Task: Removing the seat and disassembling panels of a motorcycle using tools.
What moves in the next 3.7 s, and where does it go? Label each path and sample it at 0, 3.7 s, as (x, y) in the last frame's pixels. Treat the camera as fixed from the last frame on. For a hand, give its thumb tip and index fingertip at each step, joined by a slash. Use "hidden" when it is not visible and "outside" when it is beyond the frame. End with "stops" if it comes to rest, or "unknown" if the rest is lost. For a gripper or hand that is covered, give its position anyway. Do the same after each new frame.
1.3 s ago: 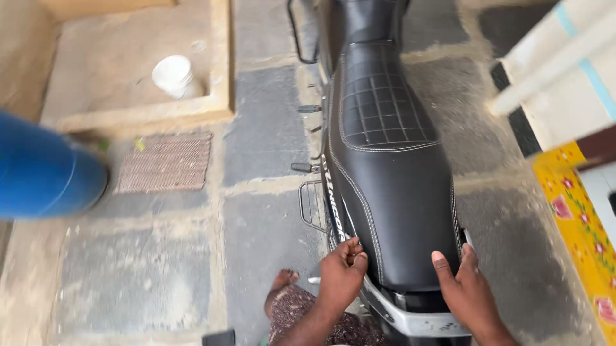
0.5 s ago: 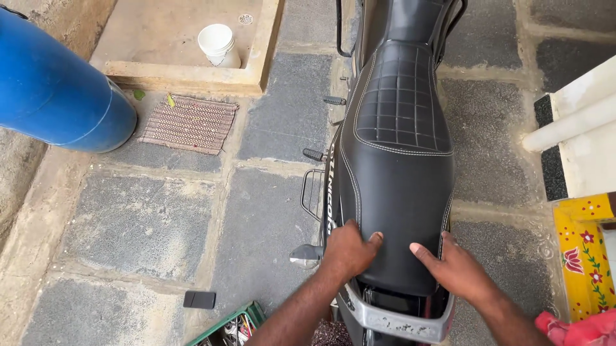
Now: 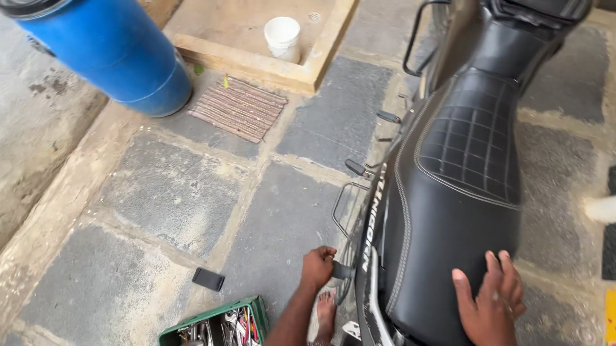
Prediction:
left hand: (328, 251)/(331, 247) (349, 248)/(349, 239)
right hand: (454, 276)/(490, 255) (427, 277)/(437, 260)

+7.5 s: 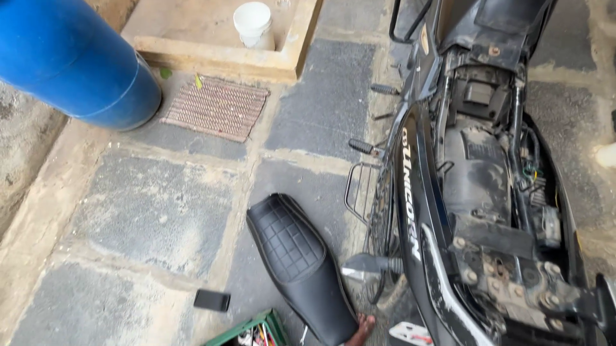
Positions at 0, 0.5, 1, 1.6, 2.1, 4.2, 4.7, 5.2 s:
green and yellow screwdriver: hidden hidden hidden outside outside hidden (576, 253) (553, 149)
left hand: (374, 325)/(366, 318) outside/(352, 342) outside outside unknown

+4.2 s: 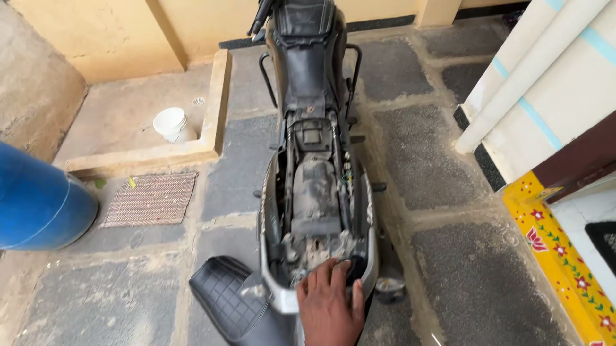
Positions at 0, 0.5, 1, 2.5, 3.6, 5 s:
green and yellow screwdriver: hidden (450, 208) (404, 131) (388, 101) (381, 84) (381, 93)

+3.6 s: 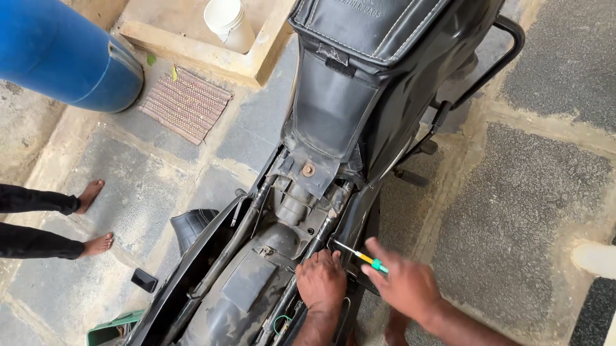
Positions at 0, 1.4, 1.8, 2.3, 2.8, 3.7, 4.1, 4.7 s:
left hand: (336, 252)/(329, 262) (356, 252)/(360, 258) (348, 255)/(354, 252) (348, 250)/(354, 246) (349, 248)/(355, 246) (348, 244)/(354, 243) (351, 244)/(356, 246) (347, 243)/(353, 242)
right hand: (368, 267)/(371, 239) (372, 276)/(380, 268) (379, 282)/(378, 280) (387, 273)/(381, 282) (382, 275)/(379, 277) (386, 268)/(382, 272) (382, 271)/(382, 271) (378, 270)/(374, 270)

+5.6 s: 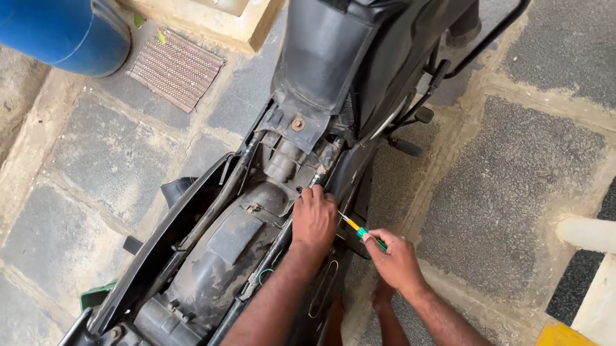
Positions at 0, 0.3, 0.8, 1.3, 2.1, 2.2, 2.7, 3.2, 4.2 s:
green and yellow screwdriver: (358, 229) (357, 225) (359, 226) (352, 234) (347, 237) (351, 235) (349, 235) (386, 231) (370, 185)
left hand: (327, 208)/(324, 203) (326, 206)/(322, 205) (319, 208)/(317, 206) (314, 212)/(312, 213) (311, 212)/(310, 213) (310, 212)/(312, 210) (310, 214)/(308, 214) (316, 190)/(308, 188) (296, 177)/(287, 186)
right hand: (366, 239)/(369, 235) (363, 234)/(368, 230) (362, 234)/(364, 228) (350, 241)/(358, 241) (350, 244)/(352, 239) (353, 245)/(353, 238) (354, 241)/(354, 236) (387, 245)/(386, 235) (375, 193)/(373, 182)

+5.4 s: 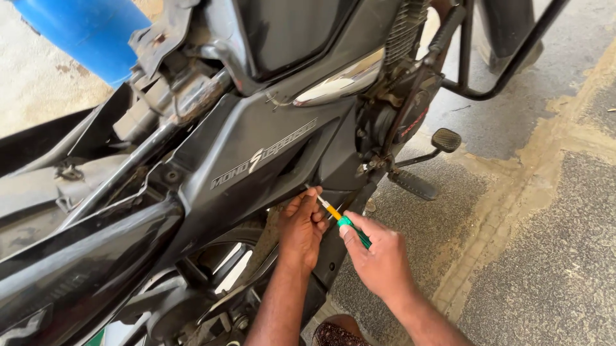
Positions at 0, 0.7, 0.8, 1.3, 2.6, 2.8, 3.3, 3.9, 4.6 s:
green and yellow screwdriver: (340, 218) (322, 230) (325, 229) (323, 226) (326, 222) (333, 215) (330, 213) (328, 212) (325, 210)
left hand: (312, 191)/(319, 190) (296, 207)/(313, 209) (300, 205)/(317, 207) (304, 206)/(321, 210) (300, 198)/(312, 198) (307, 193)/(316, 201) (306, 192)/(316, 197) stops
right hand: (345, 229)/(346, 213) (330, 227)/(309, 234) (331, 228)/(311, 229) (320, 237)/(316, 218) (331, 225)/(333, 223) (338, 227)/(340, 223) (347, 221)/(337, 232) (351, 214)/(343, 233) (342, 222)/(337, 231)

